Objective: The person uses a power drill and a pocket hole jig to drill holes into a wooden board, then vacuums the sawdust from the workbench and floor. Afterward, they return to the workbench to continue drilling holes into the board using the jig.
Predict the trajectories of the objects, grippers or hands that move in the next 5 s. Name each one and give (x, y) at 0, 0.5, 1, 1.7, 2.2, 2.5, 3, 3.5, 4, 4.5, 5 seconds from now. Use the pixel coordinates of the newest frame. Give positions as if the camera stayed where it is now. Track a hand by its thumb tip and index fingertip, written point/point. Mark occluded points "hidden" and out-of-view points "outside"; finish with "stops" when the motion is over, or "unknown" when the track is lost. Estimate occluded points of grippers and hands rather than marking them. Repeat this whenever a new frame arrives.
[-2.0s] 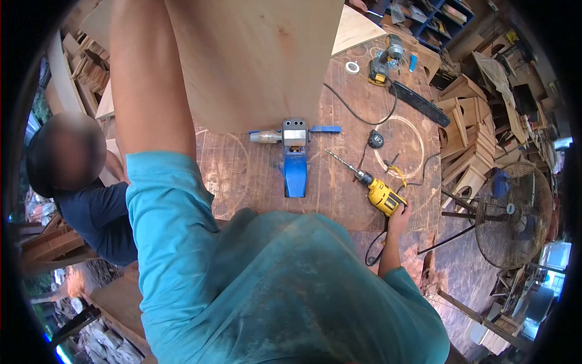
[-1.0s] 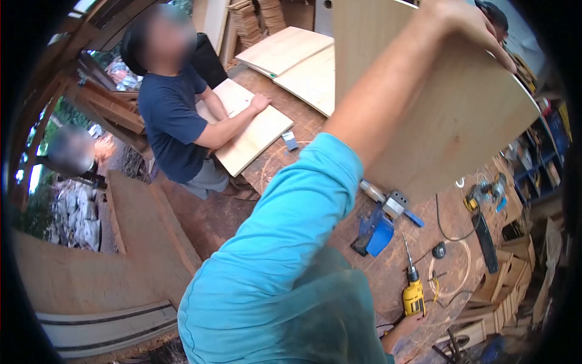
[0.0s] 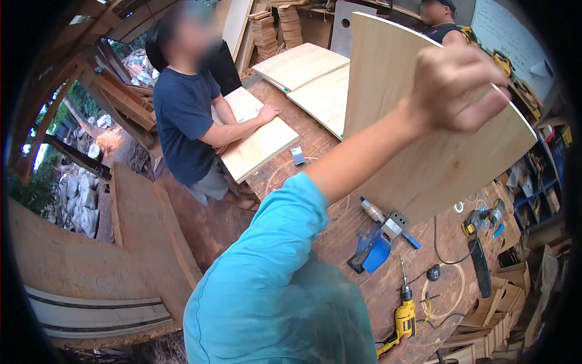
yellow corded power drill: (406, 318) (406, 317) (406, 318) (408, 329) (438, 342) (446, 324) (459, 308) (451, 288) (447, 265) (448, 243) (440, 240)
left hand: (501, 103)/(495, 87) (330, 266)/(333, 266) (334, 255)/(341, 258) (357, 241)/(361, 239) (381, 242)/(386, 229) (384, 252)/(391, 243) (387, 254)/(393, 251) (386, 260)/(391, 260) stops
right hand: (406, 333)/(402, 333) (406, 329)/(398, 328) (405, 328)/(398, 328) (397, 350)/(392, 345) (420, 363)/(427, 359) (436, 353)/(444, 348) (457, 340)/(465, 333) (461, 325)/(471, 309) (465, 301)/(473, 279) (476, 276)/(481, 259) (471, 266)/(472, 256)

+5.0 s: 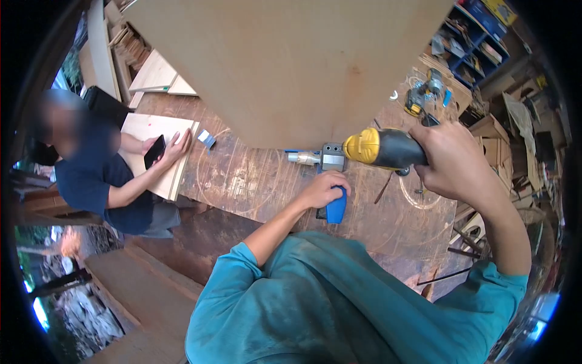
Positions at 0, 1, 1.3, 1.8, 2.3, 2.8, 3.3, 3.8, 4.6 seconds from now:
yellow corded power drill: (375, 147) (365, 145) (366, 146) (362, 146) (360, 144) (363, 146) (366, 149) (363, 150) (404, 148)
large plywood board: (291, 59) (283, 55) (296, 55) (290, 60) (287, 58) (284, 62) (288, 55) (289, 61) (298, 69)
left hand: (339, 191)/(346, 189) (207, 80)/(193, 77) (217, 81)/(209, 78) (218, 81)/(207, 77) (217, 82)/(208, 79) (218, 84)/(208, 78) (229, 86)/(212, 83) (225, 85)/(212, 84) (221, 82)/(209, 84)
right hand: (432, 159)/(427, 147) (407, 157)/(386, 129) (407, 159)/(385, 126) (397, 162)/(383, 128) (390, 161)/(377, 125) (393, 163)/(382, 129) (389, 168)/(386, 137) (393, 164)/(383, 134) (450, 183)/(440, 127)

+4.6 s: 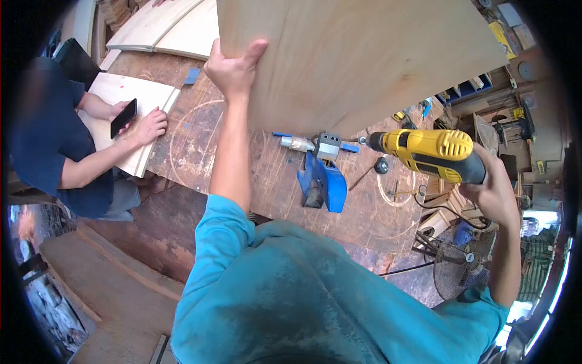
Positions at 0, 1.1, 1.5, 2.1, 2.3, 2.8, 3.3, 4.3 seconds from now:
yellow corded power drill: (429, 153) (421, 165) (427, 172) (437, 194) (428, 218) (383, 227) (380, 217) (380, 217)
large plywood board: (341, 55) (331, 52) (318, 51) (303, 56) (289, 45) (279, 27) (303, 38) (334, 34)
left hand: (270, 39)/(239, 40) (266, 45)/(237, 40) (263, 46)/(236, 40) (257, 49)/(231, 44) (251, 49)/(231, 49) (240, 42)/(236, 41) (232, 40)/(229, 56) (241, 46)/(217, 40)
right hand: (467, 188)/(465, 145) (462, 198)/(455, 157) (464, 208)/(462, 169) (453, 230)/(457, 201) (425, 247)/(430, 233) (385, 249)/(381, 240) (389, 236)/(380, 231) (384, 220)/(390, 211)

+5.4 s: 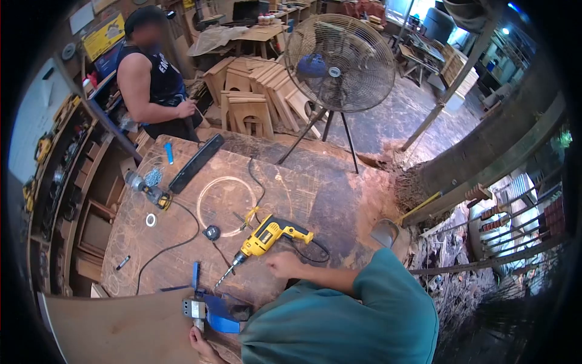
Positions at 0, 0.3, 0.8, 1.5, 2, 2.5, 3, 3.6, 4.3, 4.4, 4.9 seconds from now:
right hand: (272, 264)/(268, 260) (255, 292)/(256, 294) (238, 315)/(241, 315) (241, 321)/(240, 320) (237, 331)/(221, 313) (235, 332)/(222, 316) (241, 331)/(227, 310) (267, 339)/(260, 324) (270, 302)/(263, 291) (273, 301)/(270, 292) (273, 297)/(269, 291)

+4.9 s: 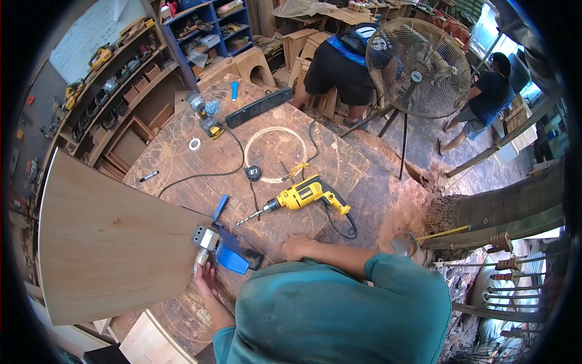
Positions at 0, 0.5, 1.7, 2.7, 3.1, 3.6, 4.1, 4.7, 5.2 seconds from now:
right hand: (290, 254)/(288, 248) (287, 255)/(287, 251) (285, 256)/(276, 245) (283, 256)/(283, 250) (283, 255)/(283, 249) (284, 252)/(280, 241) (283, 254)/(281, 242) (281, 249)/(277, 238) (290, 197)/(287, 192)

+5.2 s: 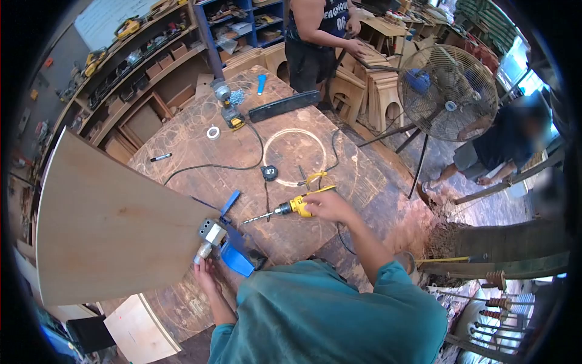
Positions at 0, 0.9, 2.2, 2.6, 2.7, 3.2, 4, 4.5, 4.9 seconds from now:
gray vacuum hose with black nozzle: (335, 73) (335, 73) (335, 73) (338, 54) (337, 52) (378, 41) (377, 259) (358, 315) (465, 166)
left hand: (200, 257)/(201, 253) (201, 257)/(201, 253) (201, 254)/(202, 251) (200, 254)/(200, 252) (201, 254)/(201, 252) (201, 254)/(202, 251) (300, 252)/(300, 243) (322, 291)/(322, 285) (382, 251)/(376, 242)
right hand: (306, 208)/(303, 201) (346, 178)/(347, 174) (366, 98)/(380, 89) (330, 92)/(342, 85) (331, 92)/(341, 86) (389, 109)/(393, 99) (362, 241)/(370, 228) (366, 199)/(368, 181) (395, 167)/(392, 153)

